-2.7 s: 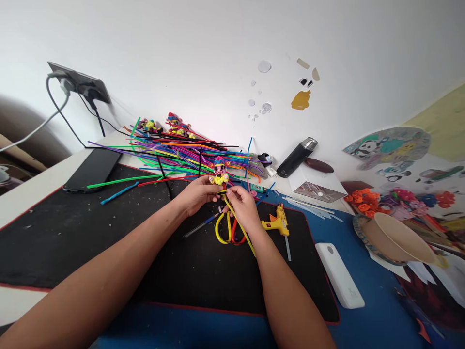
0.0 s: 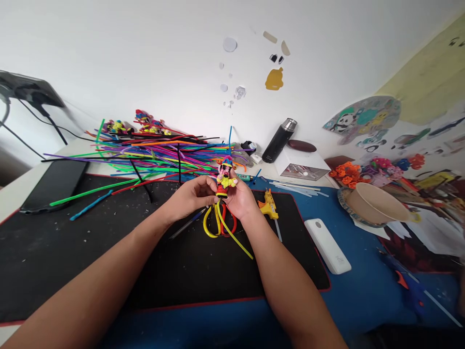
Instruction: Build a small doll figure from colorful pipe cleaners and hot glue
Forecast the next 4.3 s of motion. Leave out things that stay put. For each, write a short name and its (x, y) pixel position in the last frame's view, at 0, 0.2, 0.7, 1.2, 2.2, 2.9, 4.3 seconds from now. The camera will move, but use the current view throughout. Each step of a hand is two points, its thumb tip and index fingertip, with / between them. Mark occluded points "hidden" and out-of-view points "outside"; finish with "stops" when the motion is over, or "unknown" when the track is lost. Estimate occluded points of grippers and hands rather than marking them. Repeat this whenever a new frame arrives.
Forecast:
pipe cleaner doll: (226, 177) (227, 177) (226, 176) (226, 177) (226, 178) (224, 179) (217, 184)
left hand: (222, 201)/(214, 192) (223, 198)/(215, 192) (221, 195)/(215, 192) (221, 196)/(215, 193) (224, 196)/(217, 196) (222, 192)/(215, 194) (213, 178)/(216, 179)

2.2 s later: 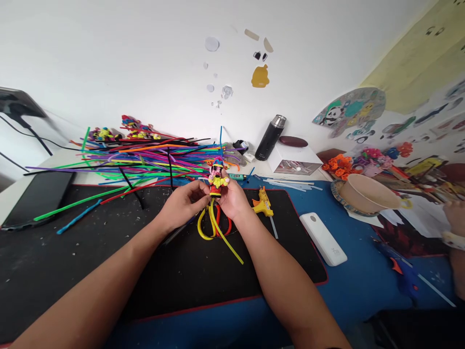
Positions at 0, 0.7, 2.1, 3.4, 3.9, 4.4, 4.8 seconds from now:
pipe cleaner doll: (217, 178) (216, 180) (208, 185) (183, 167) (187, 170) stops
yellow pipe cleaner: (222, 237) (225, 238) (225, 239) (215, 217) (200, 191) stops
left hand: (216, 197)/(209, 197) (214, 193)/(207, 196) (203, 180)/(208, 180) (191, 174)/(185, 170) (194, 177)/(186, 174) stops
right hand: (219, 166)/(219, 176) (218, 167)/(217, 178) (212, 171)/(213, 182) (190, 193)/(196, 185) (197, 192)/(198, 189) stops

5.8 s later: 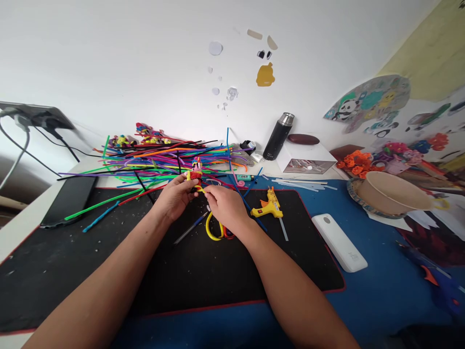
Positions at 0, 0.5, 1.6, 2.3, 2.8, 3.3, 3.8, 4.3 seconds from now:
pipe cleaner doll: (195, 173) (197, 174) (200, 175) (200, 175) (201, 173) (200, 172) (194, 170) (181, 166)
yellow pipe cleaner: (203, 191) (204, 191) (204, 192) (204, 192) (233, 221) (230, 219) (225, 210) (215, 188)
left hand: (201, 181)/(195, 178) (202, 182)/(197, 177) (203, 183)/(199, 179) (204, 183)/(199, 179) (208, 186)/(202, 176) (203, 182)/(199, 178) (199, 178)/(193, 174) (187, 172)/(183, 168)
right hand: (207, 194)/(202, 194) (208, 195)/(204, 196) (204, 195)/(205, 193) (207, 192)/(204, 195) (205, 189)/(207, 196) (203, 187)/(205, 195) (203, 195)/(206, 198) (219, 191)/(218, 188)

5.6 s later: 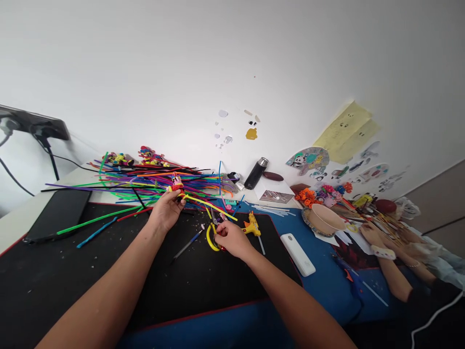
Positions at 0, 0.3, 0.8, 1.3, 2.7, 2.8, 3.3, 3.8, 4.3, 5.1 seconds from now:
pipe cleaner doll: (177, 186) (176, 186) (175, 187) (177, 188) (177, 188) (177, 188) (176, 188) (172, 187) (177, 187) (188, 190)
red and yellow scissors: (216, 231) (211, 234) (220, 223) (235, 204) (190, 249) (180, 250) (176, 260) (202, 239) (203, 231) (206, 228)
yellow pipe cleaner: (211, 206) (211, 206) (211, 201) (213, 203) (216, 199) (216, 198) (215, 198) (209, 191) (217, 197) (223, 210)
left hand: (181, 191)/(174, 190) (182, 191)/(174, 190) (179, 190)/(173, 189) (181, 190)/(174, 189) (181, 191)/(177, 189) (181, 191)/(178, 190) (181, 190)/(176, 190) (179, 188)/(173, 188) (185, 188)/(176, 189) (196, 195)/(188, 189)
right hand: (214, 238)/(216, 235) (213, 241)/(215, 237) (220, 223)/(223, 219) (233, 209)/(236, 208) (187, 260)/(192, 254) (178, 258)/(184, 252) (160, 265)/(160, 259) (200, 229)/(188, 235) (197, 219)/(190, 230) (199, 215)/(194, 226)

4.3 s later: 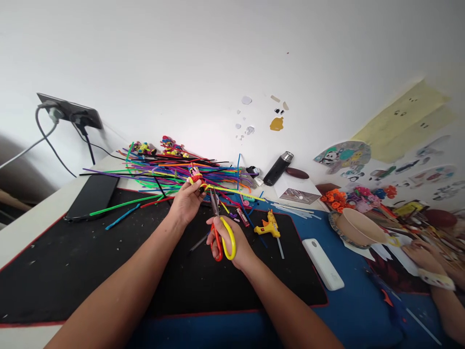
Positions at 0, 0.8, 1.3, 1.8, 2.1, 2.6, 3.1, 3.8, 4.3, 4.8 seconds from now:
pipe cleaner doll: (195, 178) (206, 182) (208, 184) (209, 186) (209, 187) (199, 180) (194, 175) (208, 181) (214, 186) (217, 188)
red and yellow scissors: (220, 228) (223, 225) (223, 225) (222, 228) (222, 228) (223, 231) (207, 241) stops
yellow pipe cleaner: (236, 192) (241, 207) (241, 208) (256, 219) stops
left hand: (203, 180)/(195, 181) (214, 188)/(207, 181) (216, 191)/(208, 183) (219, 196)/(209, 186) (218, 196)/(209, 186) (208, 184)/(200, 182) (202, 179)/(195, 177) (214, 188)/(209, 184) (221, 194)/(212, 186) (224, 197)/(215, 189)
right hand: (214, 215)/(207, 224) (217, 210)/(211, 220) (214, 212)/(213, 222) (210, 220)/(212, 224) (210, 221)/(211, 224) (206, 229)/(213, 233) (205, 245)/(205, 232) (219, 198)/(217, 202) (220, 200)/(220, 204) (221, 204)/(222, 207)

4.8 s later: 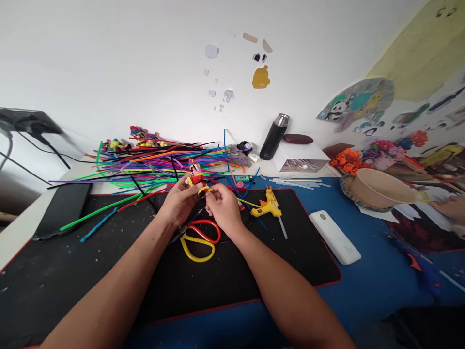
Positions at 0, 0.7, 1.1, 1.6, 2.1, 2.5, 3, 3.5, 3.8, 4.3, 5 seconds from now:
pipe cleaner doll: (196, 175) (197, 177) (197, 178) (196, 178) (200, 179) (203, 179) (206, 180) (202, 178) (200, 178) (199, 179) (188, 175)
left hand: (203, 184)/(195, 177) (204, 185)/(197, 178) (207, 186)/(198, 177) (207, 186)/(197, 177) (208, 188)/(199, 177) (208, 189)/(203, 176) (208, 194)/(205, 176) (207, 193)/(202, 174) (207, 193)/(203, 180) (207, 192)/(201, 180) (200, 184)/(192, 176)
right hand: (205, 192)/(208, 195) (206, 193)/(208, 196) (204, 191)/(208, 196) (206, 188)/(208, 198) (206, 188)/(210, 198) (209, 187)/(212, 197) (212, 187)/(214, 196) (211, 186)/(213, 196) (212, 184)/(214, 197) (210, 185)/(213, 198) (206, 189)/(208, 197)

